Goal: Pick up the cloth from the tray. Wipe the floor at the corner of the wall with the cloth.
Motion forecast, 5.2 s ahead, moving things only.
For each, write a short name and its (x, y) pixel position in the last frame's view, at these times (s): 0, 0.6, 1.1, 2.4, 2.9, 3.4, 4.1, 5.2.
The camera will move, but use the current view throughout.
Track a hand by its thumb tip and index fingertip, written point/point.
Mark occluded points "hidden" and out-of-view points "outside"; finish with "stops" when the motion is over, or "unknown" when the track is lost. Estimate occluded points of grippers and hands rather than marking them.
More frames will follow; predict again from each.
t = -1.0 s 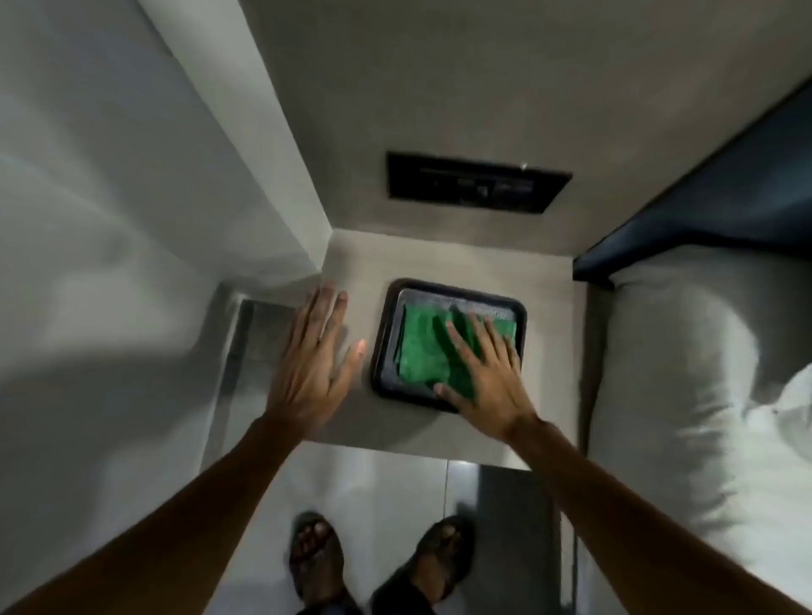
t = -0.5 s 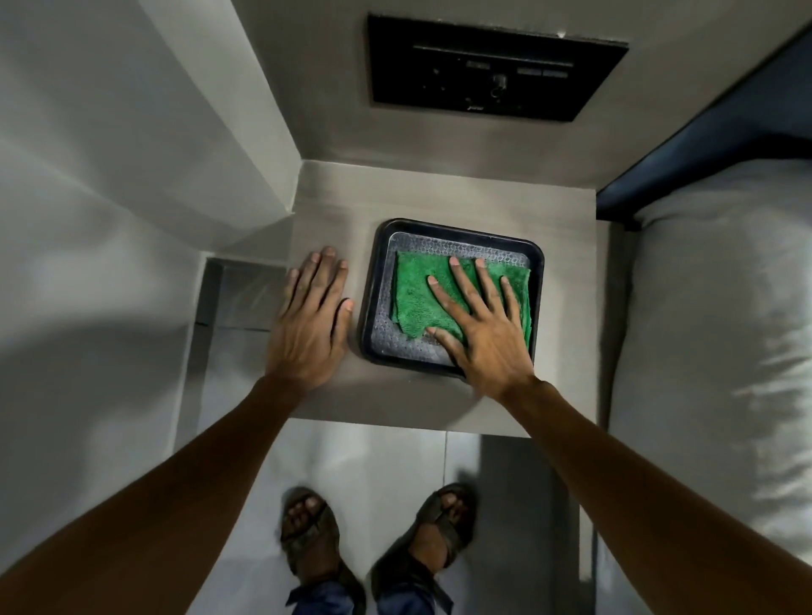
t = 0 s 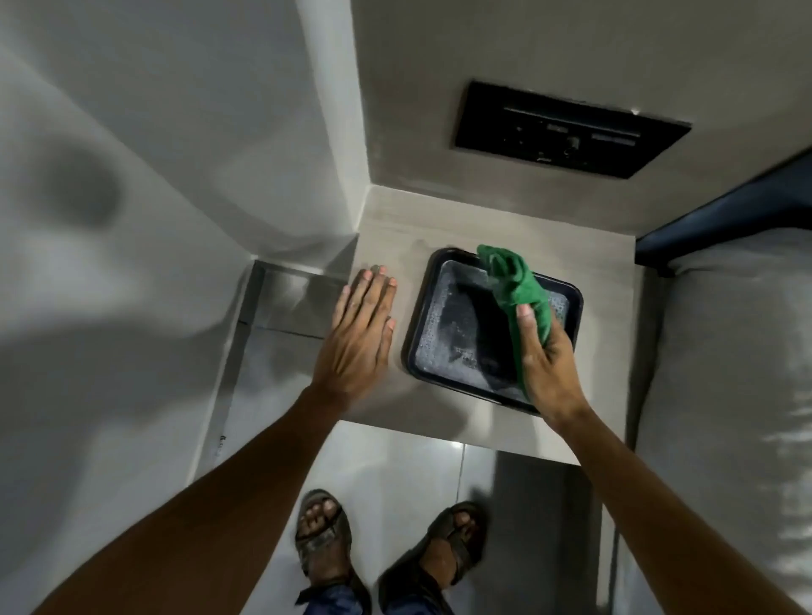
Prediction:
green cloth: (523, 308) (251, 359) (204, 435) (239, 455) (233, 473) (238, 455) (236, 469) (240, 493)
left hand: (384, 314)/(382, 275) (221, 411)/(201, 374) (217, 509)/(186, 500) (253, 535)/(199, 542) (256, 532)/(199, 543) (261, 533)/(200, 542) (266, 534)/(202, 544) (269, 569)/(207, 564)
right hand: (517, 312)/(510, 293) (250, 367)/(237, 348) (218, 447)/(215, 426) (239, 491)/(220, 470) (230, 514)/(212, 492) (229, 497)/(217, 471) (229, 509)/(215, 489) (225, 504)/(229, 499)

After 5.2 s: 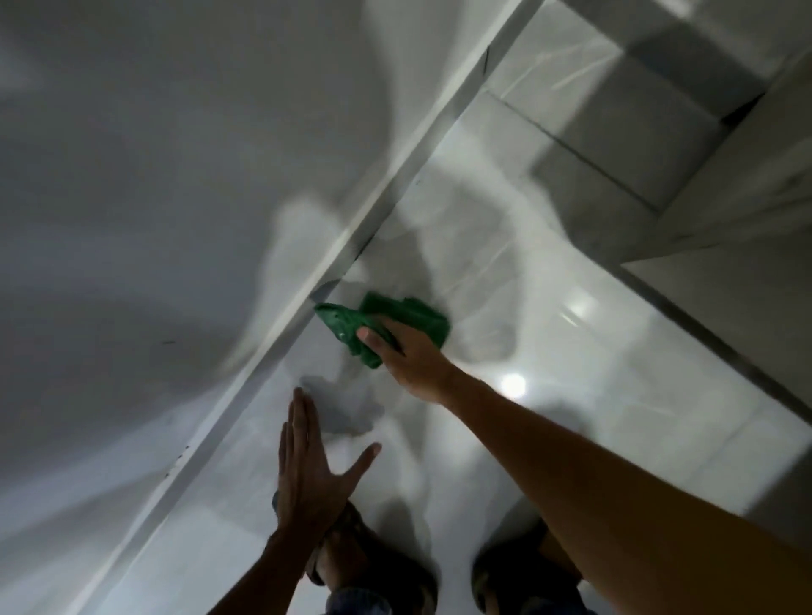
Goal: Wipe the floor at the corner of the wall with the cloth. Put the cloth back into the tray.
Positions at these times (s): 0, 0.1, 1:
right hand: (360, 330)/(359, 327) (386, 327)/(384, 320) unknown

